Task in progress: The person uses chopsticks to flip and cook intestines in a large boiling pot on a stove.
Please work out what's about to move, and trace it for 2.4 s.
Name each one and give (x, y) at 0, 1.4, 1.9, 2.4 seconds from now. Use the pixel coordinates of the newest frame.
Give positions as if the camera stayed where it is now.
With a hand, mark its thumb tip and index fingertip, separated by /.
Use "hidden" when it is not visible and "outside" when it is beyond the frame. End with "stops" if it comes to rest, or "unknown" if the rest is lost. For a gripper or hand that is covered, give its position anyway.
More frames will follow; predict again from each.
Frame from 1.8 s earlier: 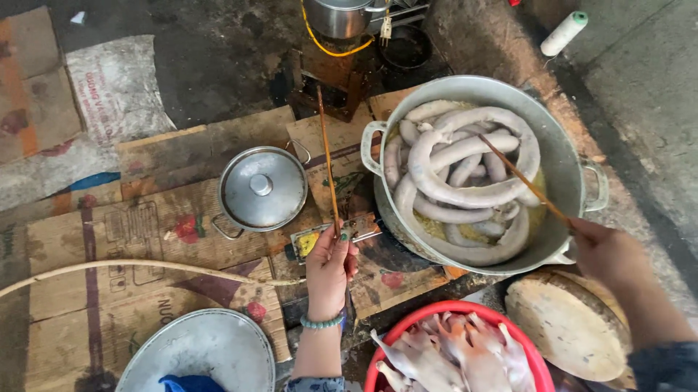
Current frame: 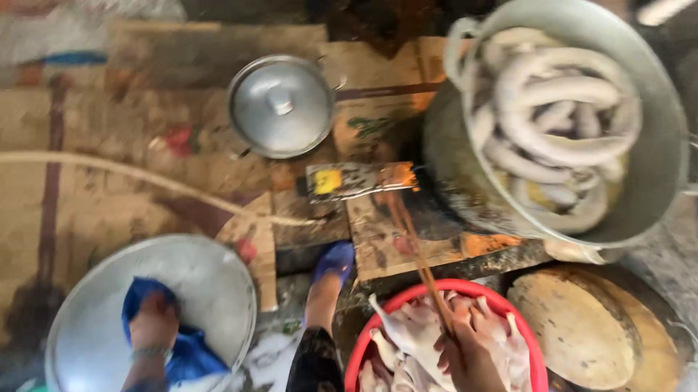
large aluminum pot lid: (150, 324) (677, 4) (654, 58) (636, 59)
blue cloth: (174, 338) (674, 35) (666, 71) (641, 79)
left hand: (169, 302)/(159, 289) outside (576, 46)/(597, 33) (558, 55)/(573, 45)

